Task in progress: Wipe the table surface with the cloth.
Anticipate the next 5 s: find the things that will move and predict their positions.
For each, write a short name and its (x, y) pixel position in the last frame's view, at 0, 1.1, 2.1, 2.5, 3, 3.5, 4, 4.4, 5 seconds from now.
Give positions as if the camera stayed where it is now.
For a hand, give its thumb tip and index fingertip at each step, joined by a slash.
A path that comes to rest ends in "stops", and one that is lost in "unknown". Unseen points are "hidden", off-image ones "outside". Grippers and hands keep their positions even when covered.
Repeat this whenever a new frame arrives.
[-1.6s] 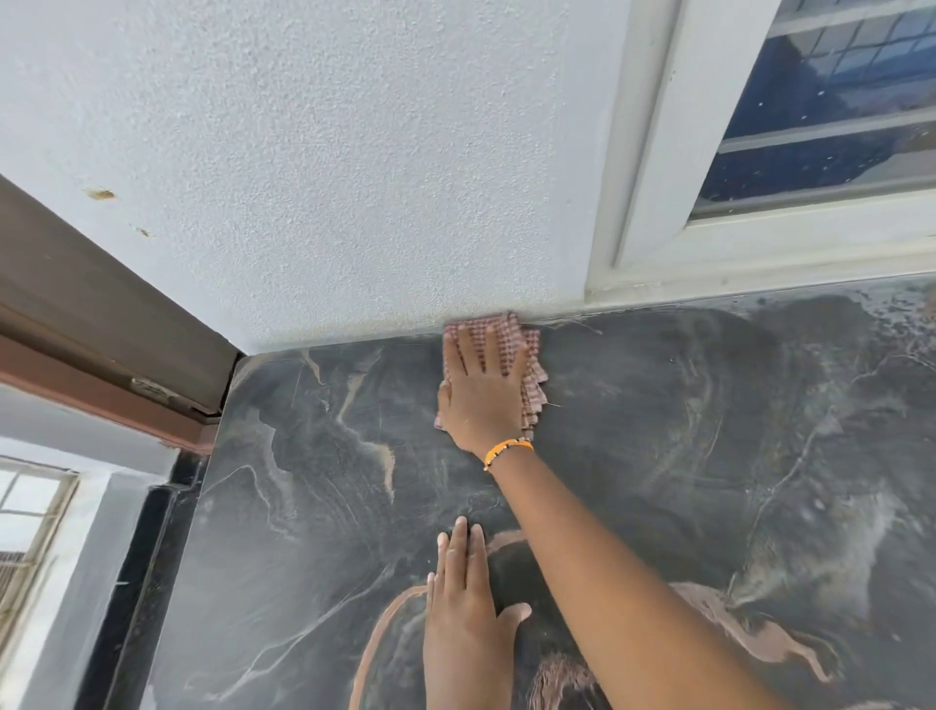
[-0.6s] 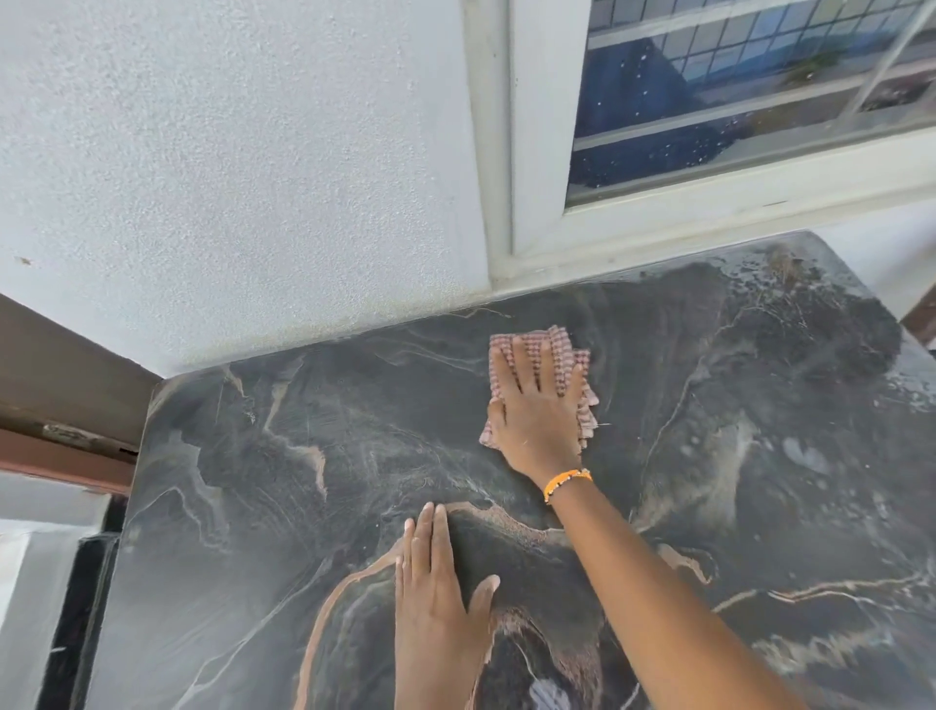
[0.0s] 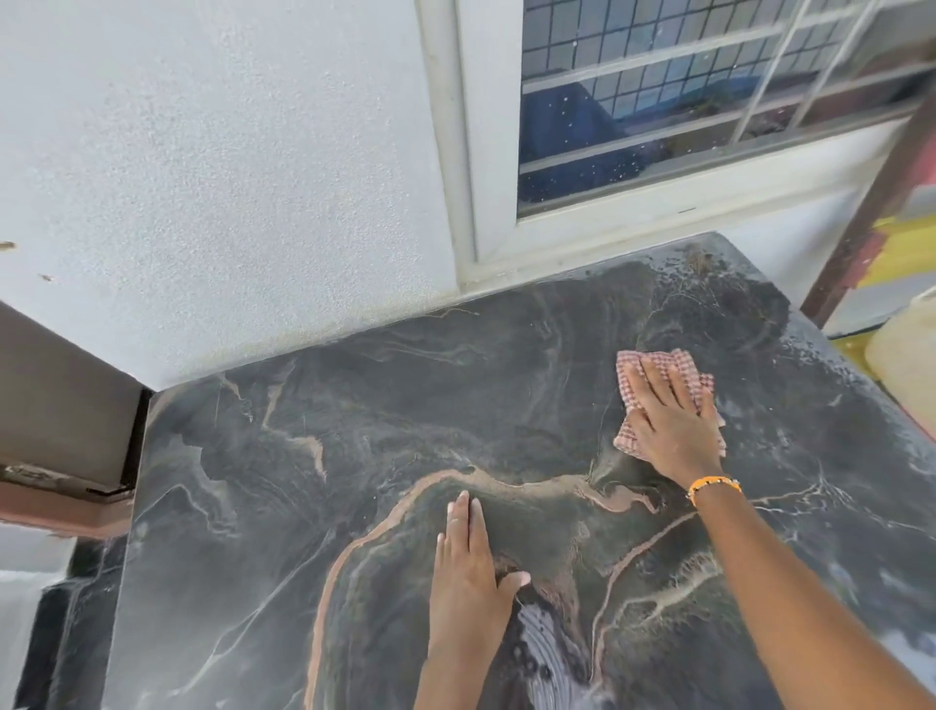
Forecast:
red checkered cloth: (667, 403) (832, 364) (799, 327) (657, 320) (628, 293) (727, 285) (615, 306) (650, 312) (713, 325)
left hand: (524, 554)/(467, 486) (675, 479)/(598, 419) (699, 430)/(631, 372) (702, 434)/(628, 371) (704, 437)/(630, 368) (709, 433)/(633, 369) (728, 414)/(613, 381) (755, 438)/(627, 399) (749, 445)/(635, 398)
right hand: (638, 407)/(635, 364) (805, 373)/(793, 332) (769, 329)/(768, 296) (618, 341)/(597, 305) (606, 287)/(594, 262) (733, 261)/(735, 235) (589, 311)/(577, 273) (635, 322)/(605, 294) (679, 325)/(676, 284)

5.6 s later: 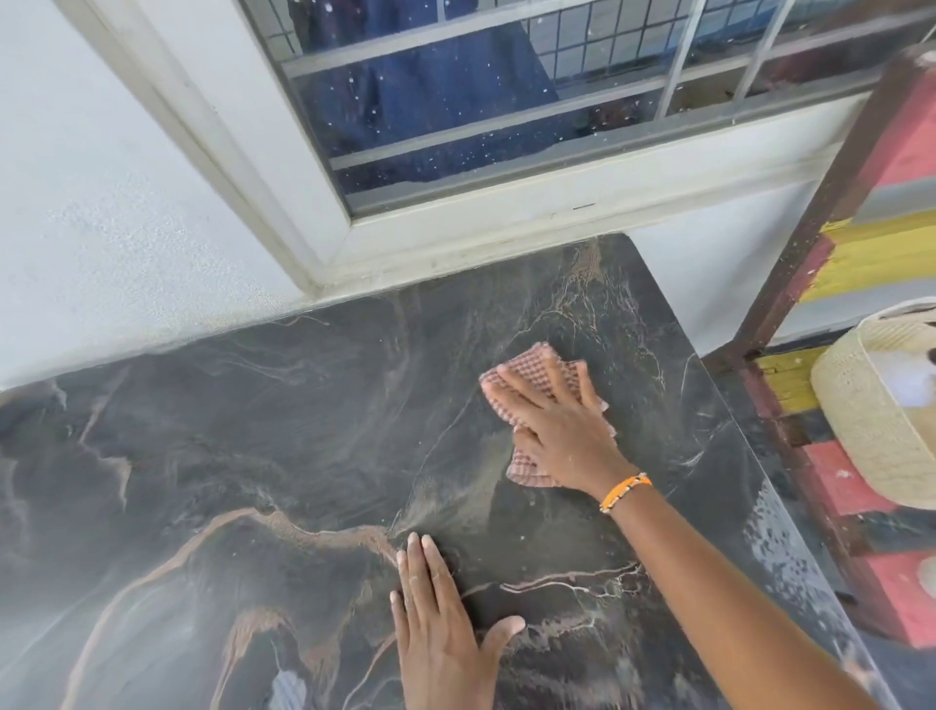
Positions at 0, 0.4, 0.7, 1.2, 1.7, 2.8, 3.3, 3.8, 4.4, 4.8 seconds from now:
red checkered cloth: (543, 411) (705, 455) (493, 490) (440, 592) (760, 528) outside outside outside outside (372, 685)
left hand: (518, 579)/(441, 585) (508, 649)/(409, 554) outside/(302, 656) outside outside outside outside outside outside outside
right hand: (518, 424)/(492, 375) (668, 446)/(676, 396) (452, 498)/(452, 439) (420, 612)/(376, 567) (721, 520)/(710, 461) outside/(572, 669) outside outside outside (310, 678)/(348, 613)

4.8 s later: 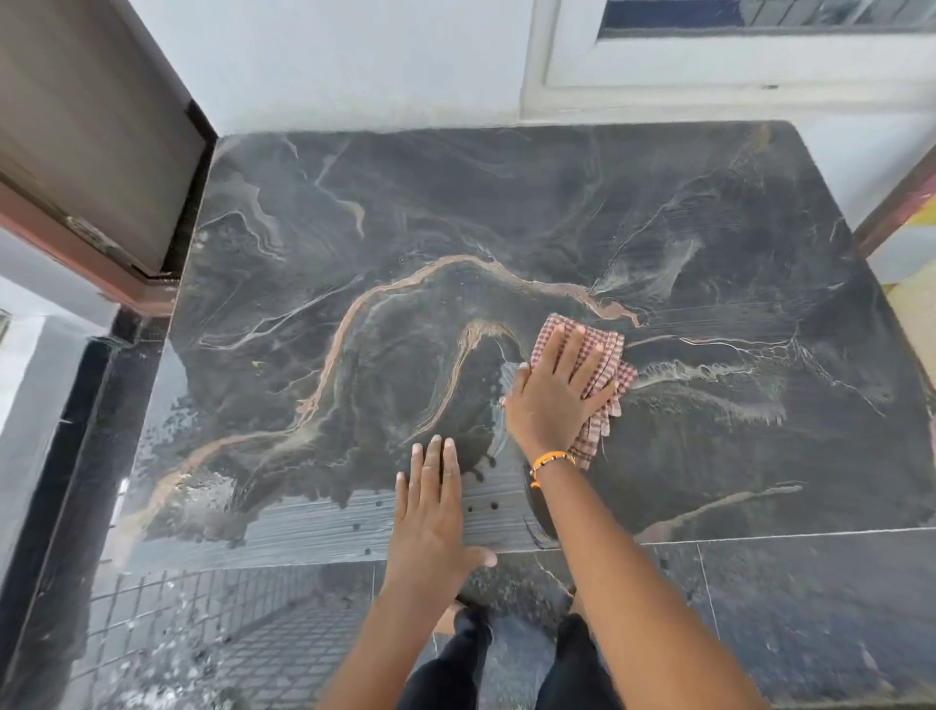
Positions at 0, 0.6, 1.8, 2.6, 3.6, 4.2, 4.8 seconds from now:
red checkered cloth: (575, 384) (531, 406) (413, 251) (321, 280) (309, 374) (219, 435) (379, 497)
left hand: (496, 535)/(441, 438) (482, 541)/(424, 438) (380, 402)/(344, 390) (205, 424)/(176, 387) (128, 461)/(112, 421) (125, 528)/(114, 483) (100, 590)/(106, 546)
right hand: (525, 373)/(558, 336) (503, 424)/(486, 377) (388, 274)/(368, 237) (271, 285)/(285, 250) (272, 376)/(289, 327) (194, 464)/(171, 423) (339, 504)/(349, 449)

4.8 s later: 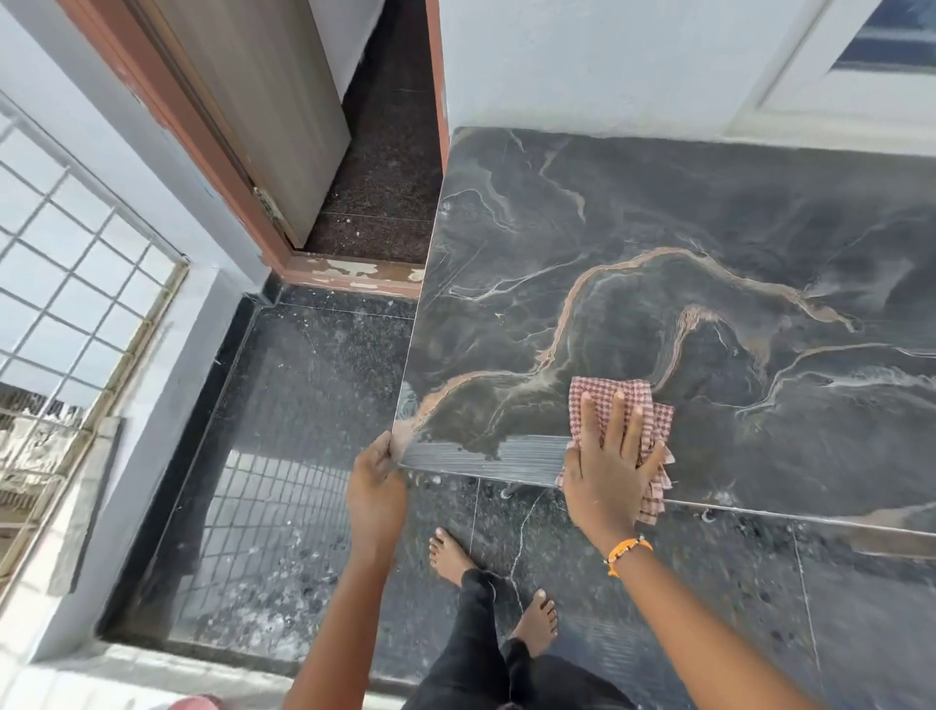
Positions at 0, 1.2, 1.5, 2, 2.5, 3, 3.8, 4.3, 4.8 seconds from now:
red checkered cloth: (619, 442) (602, 454) (538, 456) (547, 458) (833, 491) outside outside (920, 448) outside
left hand: (398, 473)/(428, 433) (393, 513)/(401, 463) (400, 539)/(407, 473) (489, 537)/(516, 497) (705, 529)/(742, 500) outside outside outside outside
right hand: (577, 444)/(590, 397) (592, 489)/(566, 432) (486, 479)/(517, 422) (550, 501)/(506, 461) (823, 538)/(813, 469) outside outside outside outside

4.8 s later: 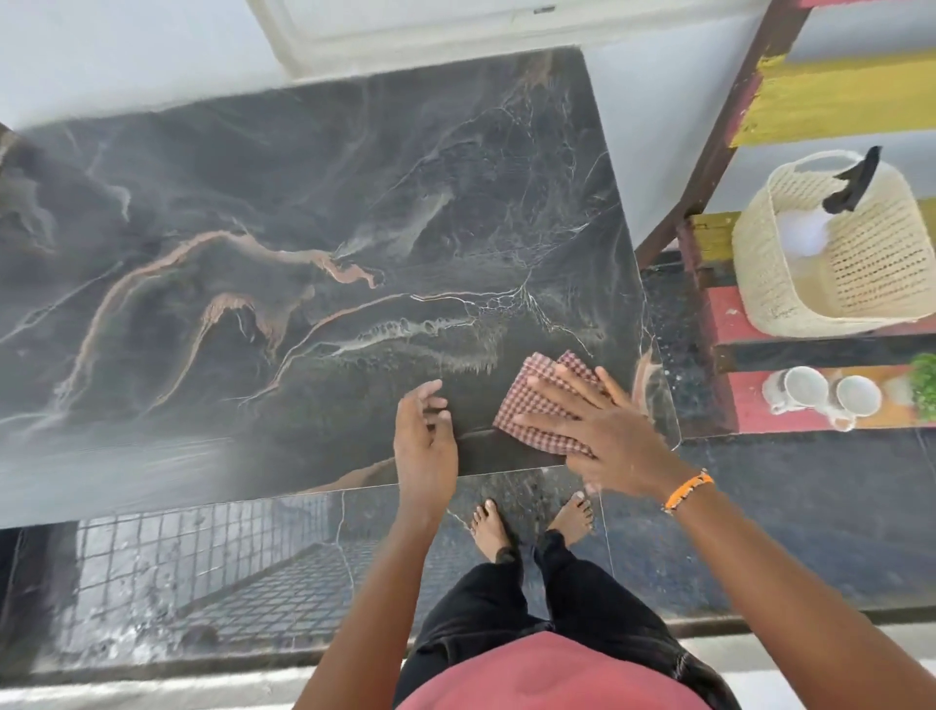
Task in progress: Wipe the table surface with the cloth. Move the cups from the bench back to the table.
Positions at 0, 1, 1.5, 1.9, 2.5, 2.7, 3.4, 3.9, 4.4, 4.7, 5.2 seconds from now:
red checkered cloth: (559, 405) (888, 298) (906, 267) (840, 279) (817, 290) stops
white cup: (799, 389) (799, 389) (799, 389) (799, 389) (799, 389) (799, 389) (831, 376) (840, 267) (451, 358) (116, 476) outside
white cup: (853, 397) (853, 397) (853, 397) (853, 397) (853, 397) (853, 397) (871, 390) (910, 272) (530, 337) (226, 407) outside
left hand: (437, 417)/(441, 384) (867, 302)/(905, 277) (888, 242)/(904, 245) (832, 275)/(800, 275) (835, 296)/(851, 298) (793, 359)/(795, 364) (814, 386)/(833, 396) (815, 305)/(838, 323) (465, 387)/(488, 408) (179, 482)/(202, 508) outside
right hand: (566, 448)/(520, 409) (910, 278)/(875, 283) outside (898, 276)/(884, 251) outside/(933, 281) (926, 376)/(909, 368) (864, 404)/(863, 416) (881, 304)/(890, 324) (526, 361)/(538, 394) (262, 420)/(274, 461) (25, 340)/(26, 374)

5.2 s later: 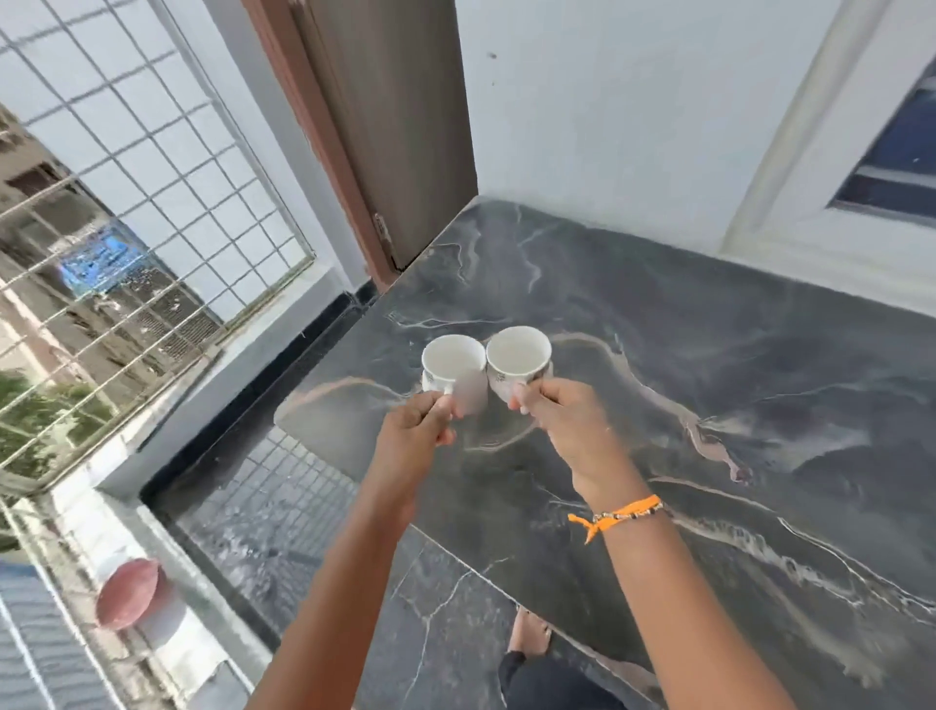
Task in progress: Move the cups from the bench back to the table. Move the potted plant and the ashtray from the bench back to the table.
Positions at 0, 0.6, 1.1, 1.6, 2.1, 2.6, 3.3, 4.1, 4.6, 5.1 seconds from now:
white cup: (455, 370) (452, 216) (454, 179) (458, 169) (458, 170) hidden hidden hidden hidden hidden
white cup: (519, 363) (493, 222) (489, 192) (490, 180) (488, 177) hidden hidden hidden hidden hidden
left hand: (448, 395)/(463, 420) (450, 247)/(451, 257) (460, 215)/(458, 221) (464, 203)/(468, 210) (512, 270)/(514, 271) (839, 656)/(862, 679) outside outside outside outside
right hand: (512, 382)/(510, 413) (489, 250)/(477, 261) (489, 221)/(484, 227) (494, 212)/(493, 220) (546, 273)/(538, 267) outside/(863, 693) outside outside outside outside

